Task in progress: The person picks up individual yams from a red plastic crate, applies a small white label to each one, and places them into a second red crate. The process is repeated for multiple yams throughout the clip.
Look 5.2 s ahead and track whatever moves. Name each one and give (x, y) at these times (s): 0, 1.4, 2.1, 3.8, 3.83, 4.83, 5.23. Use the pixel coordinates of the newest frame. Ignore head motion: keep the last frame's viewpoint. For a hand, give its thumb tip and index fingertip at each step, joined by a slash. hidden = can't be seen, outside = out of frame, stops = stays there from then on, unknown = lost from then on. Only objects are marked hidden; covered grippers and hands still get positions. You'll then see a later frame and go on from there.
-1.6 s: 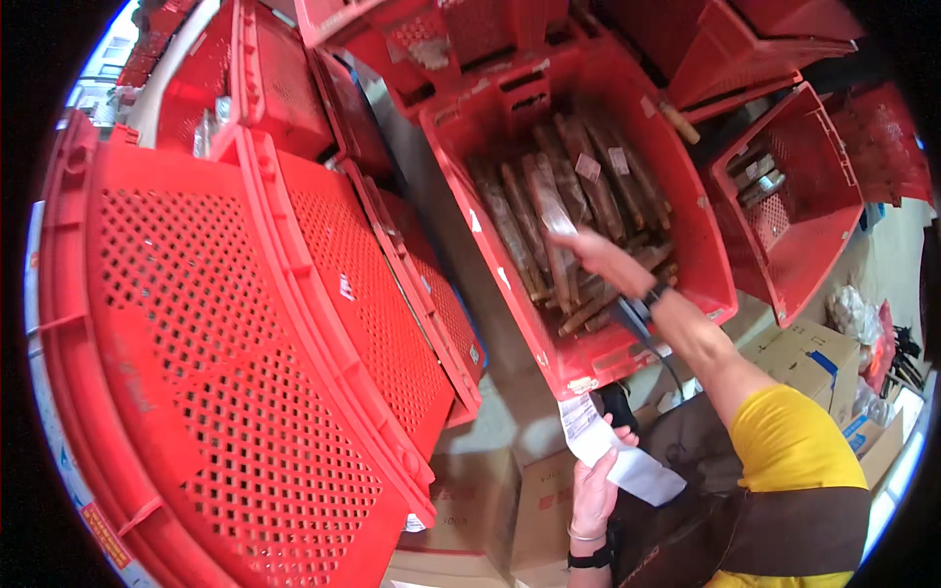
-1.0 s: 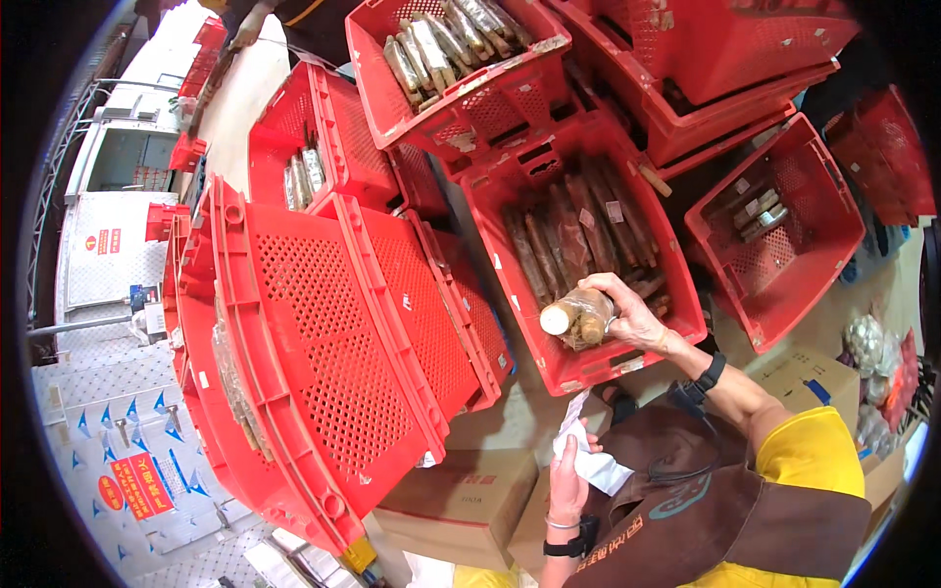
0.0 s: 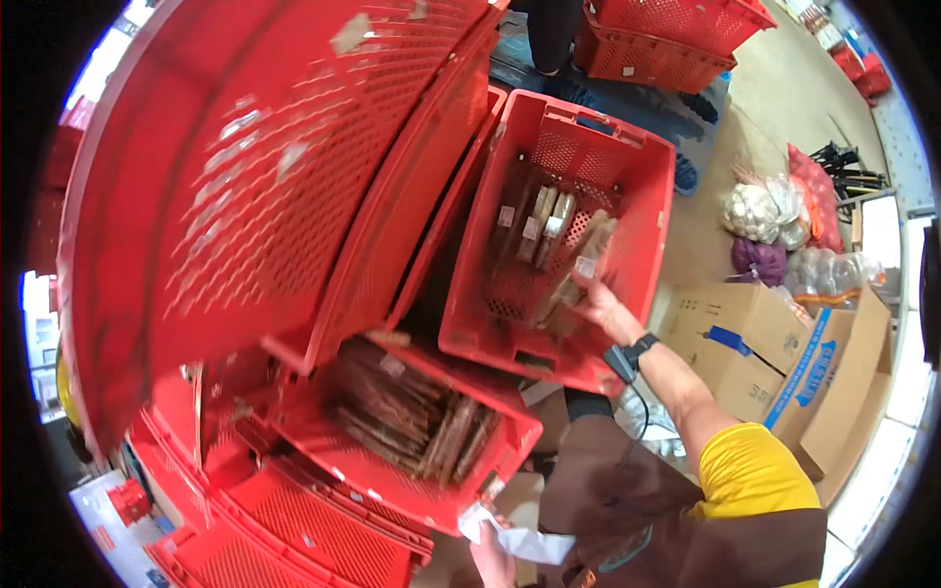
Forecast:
white label strip: (512, 538) (518, 560) (505, 540) (510, 560) (508, 560) (486, 575) (474, 573)
wrapped yam bundle: (576, 272) (587, 252) (587, 252) hidden hidden hidden hidden
wrapped yam bundle: hidden (397, 352) (519, 422) (586, 245) stops
wrapped yam bundle: (397, 369) (397, 369) (397, 369) (384, 338) (381, 342) (406, 458) (503, 414)
left hand: (481, 523)/(484, 510) (499, 560)/(501, 546) (486, 532)/(488, 512) (494, 561)/(497, 546) (492, 561)/(496, 546) (460, 571)/(459, 554) (453, 568)/(456, 547)
right hand: (569, 272)/(559, 273) (391, 370)/(397, 357) (509, 437)/(506, 395) (376, 355)/(386, 331) (374, 360)/(385, 336) (413, 499)/(384, 467) (477, 462)/(466, 429)

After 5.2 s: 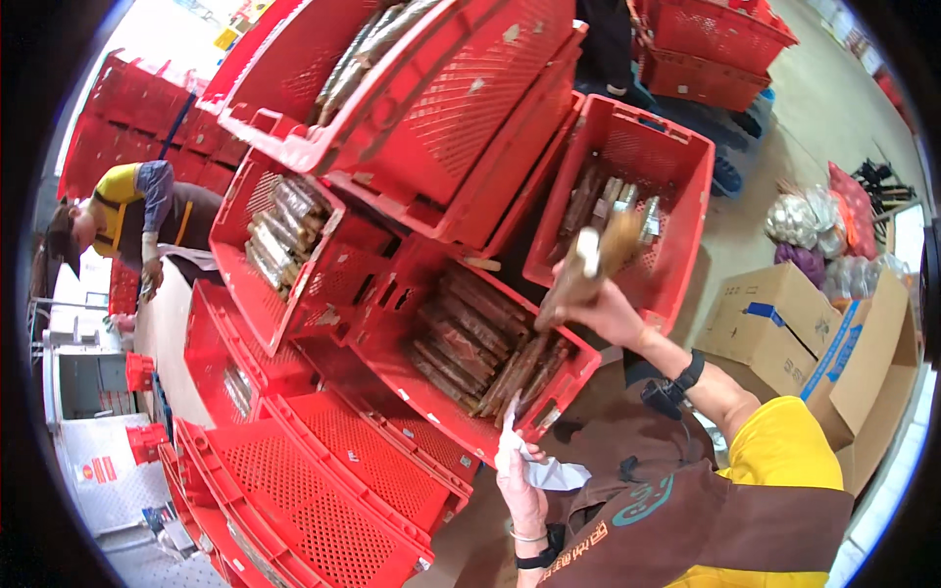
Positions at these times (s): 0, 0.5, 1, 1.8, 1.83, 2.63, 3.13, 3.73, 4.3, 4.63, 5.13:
white label strip: (532, 462) (570, 418) (577, 402) (513, 452) (514, 451) (550, 450) (515, 459) (518, 477) (504, 479) (516, 431) (553, 396)
wrapped yam bundle: (588, 268) (640, 237) (650, 221) (648, 229) (648, 229) (648, 229) (648, 229) (648, 229) (648, 229) hidden hidden
wrapped yam bundle: hidden hidden hidden (491, 397) (491, 397) (491, 397) (507, 392) (493, 405) (504, 402) (611, 277) (627, 226)
left hand: (514, 450)/(520, 432) (544, 397)/(549, 389) (556, 397)/(560, 389) (531, 460)/(537, 446) (531, 459)/(536, 445) (556, 456)/(556, 438) (527, 472)/(532, 457) (521, 483)/(524, 469) (497, 479)/(503, 464) (509, 431)/(515, 418) (540, 394)/(544, 389)
right hand: (566, 303)/(562, 273) (641, 225)/(639, 227) (648, 203)/(653, 204) (539, 453)/(512, 442) (540, 452)/(513, 441) (543, 361)/(526, 370) (537, 376)/(520, 362) (535, 389)/(517, 379) (542, 382)/(522, 356) (626, 250)/(609, 263) (631, 211)/(629, 215)

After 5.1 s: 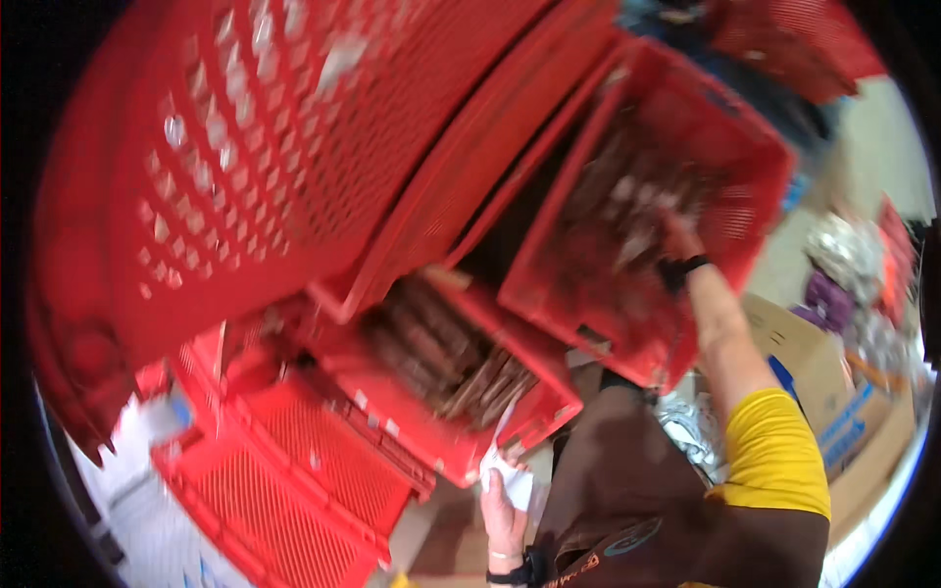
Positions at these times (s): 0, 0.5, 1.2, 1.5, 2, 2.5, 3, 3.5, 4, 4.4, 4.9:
white label strip: (507, 470) (490, 445) (459, 482) (425, 470) (454, 449) (432, 463) (445, 459) (431, 482) (431, 484) (450, 487) (418, 483)
left hand: (491, 471)/(500, 455) (501, 458)/(509, 444) (459, 484)/(467, 464) (420, 470)/(428, 457) (461, 464)/(475, 463) (425, 461)/(435, 445) (457, 476)/(465, 463) (422, 477)/(428, 464) (437, 482)/(445, 474) (455, 495)/(464, 485) (420, 491)/(429, 477)
right hand: (660, 202)/(656, 201) (527, 423)/(500, 406) (445, 307)/(447, 298) (422, 410)/(413, 398) (450, 429)/(453, 430) (420, 384)/(411, 367) (428, 430)/(435, 431) (416, 377)/(408, 361) (429, 484)/(423, 477) (406, 366)/(403, 353) (423, 462)/(418, 456)

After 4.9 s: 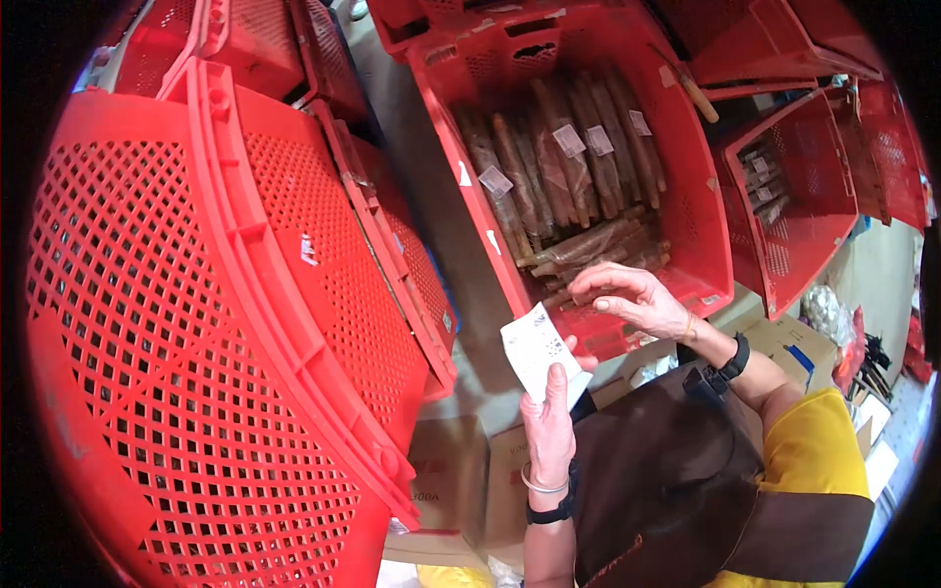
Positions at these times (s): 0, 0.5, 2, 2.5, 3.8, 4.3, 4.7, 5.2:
white label strip: (541, 353) (582, 379) (646, 385) (653, 428) (772, 310) (725, 338) (674, 369) (610, 427)
wrapped yam bundle: (588, 244) (588, 244) (576, 244) (661, 271) (788, 220) (735, 163) (769, 163) (769, 163)
wrapped yam bundle: (600, 146) (600, 146) (600, 146) (600, 146) (600, 146) (600, 146) (600, 146) (571, 155)
left hand: (555, 366)/(566, 343) (583, 374)/(584, 355) (668, 388)/(670, 371) (669, 431)/(665, 400) (784, 299)/(763, 289) (732, 330)/(715, 323) (674, 372)/(663, 361) (606, 433)/(603, 417)
right hand: (598, 304)/(579, 294) (580, 260)/(577, 240) (576, 254)/(566, 240) (690, 306)/(678, 252) (799, 213)/(795, 210) (751, 142)/(741, 139) (758, 160)/(755, 154) (568, 162)/(586, 160)

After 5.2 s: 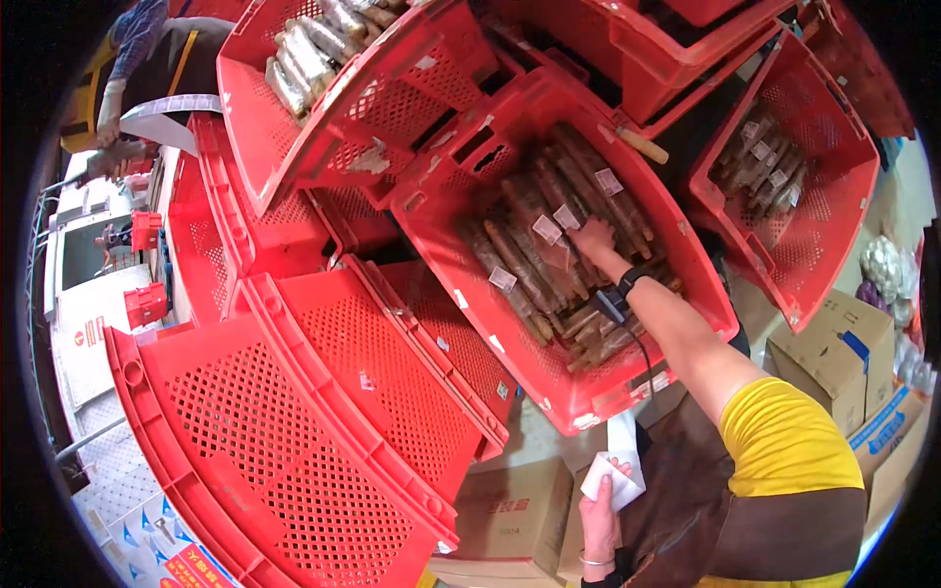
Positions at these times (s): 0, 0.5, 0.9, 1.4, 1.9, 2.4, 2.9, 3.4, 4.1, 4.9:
white label strip: (615, 470) (615, 463) (622, 458) (676, 420) (699, 380) (642, 441) (601, 482) (599, 480) (673, 450) (688, 402)
wrapped yam bundle: (570, 223) (617, 254) (636, 334) (783, 234) (775, 177) (777, 178) (777, 178) (777, 178) (777, 178) hidden
wrapped yam bundle: (544, 240) (544, 240) (544, 240) (544, 240) (544, 240) (544, 240) (546, 238) (602, 282) (846, 259) (822, 176)
left hand: (608, 477)/(612, 462) (615, 462)/(620, 444) (621, 456)/(623, 433) (676, 412)/(683, 394) (703, 371)/(698, 360) (627, 450)/(631, 434) (595, 498)/(593, 482) (592, 486)/(596, 465) (677, 449)/(678, 420) (684, 403)/(684, 389)
right hand: (570, 231)/(590, 220) (613, 255)/(608, 256) (662, 344)/(654, 314) (791, 259)/(771, 233) (766, 190)/(769, 178) (574, 208)/(584, 192) (542, 236)/(564, 216) (600, 314)/(598, 267) (784, 291)/(797, 241) (795, 176)/(789, 165)

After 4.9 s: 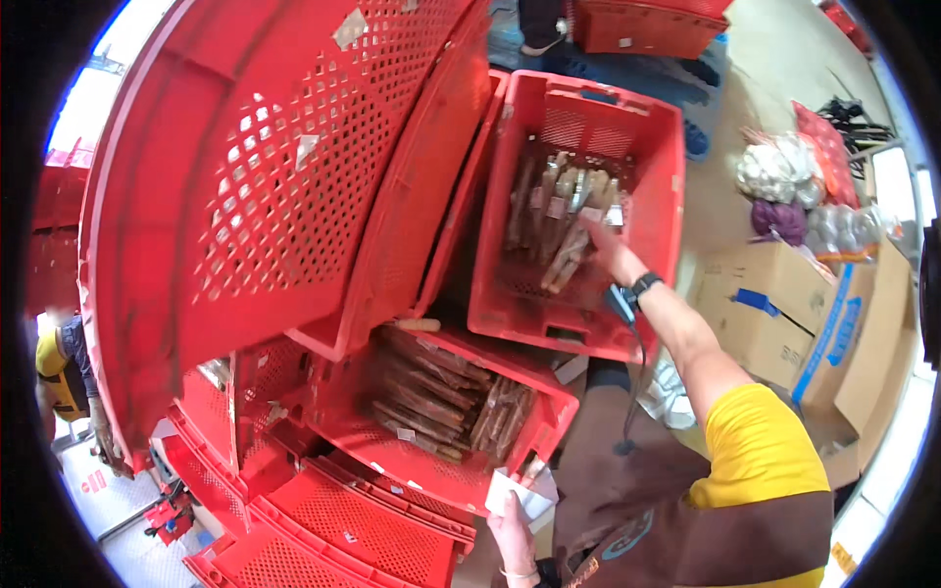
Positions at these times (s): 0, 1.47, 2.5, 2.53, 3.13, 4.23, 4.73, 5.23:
white label strip: (519, 494) (512, 557) (526, 512) (528, 509) (549, 444) (491, 497) (441, 548) (455, 526)
wrapped yam bundle: (409, 437) (404, 427) (534, 360) (541, 353) (601, 261) (620, 469) (556, 526) (597, 393)
left hand: (511, 498)/(515, 485) (515, 569)/(516, 555) (523, 514)/(527, 495) (525, 509)/(530, 490) (540, 441)/(540, 426) (534, 510)/(502, 456) (481, 552)/(449, 522) (462, 522)/(460, 493)
right hand: (574, 232)/(569, 221) (397, 427)/(407, 431) (554, 420)/(546, 387) (556, 416)/(550, 373) (614, 319)/(614, 294) (689, 485)/(686, 427) (655, 517)/(634, 468) (642, 438)/(627, 423)

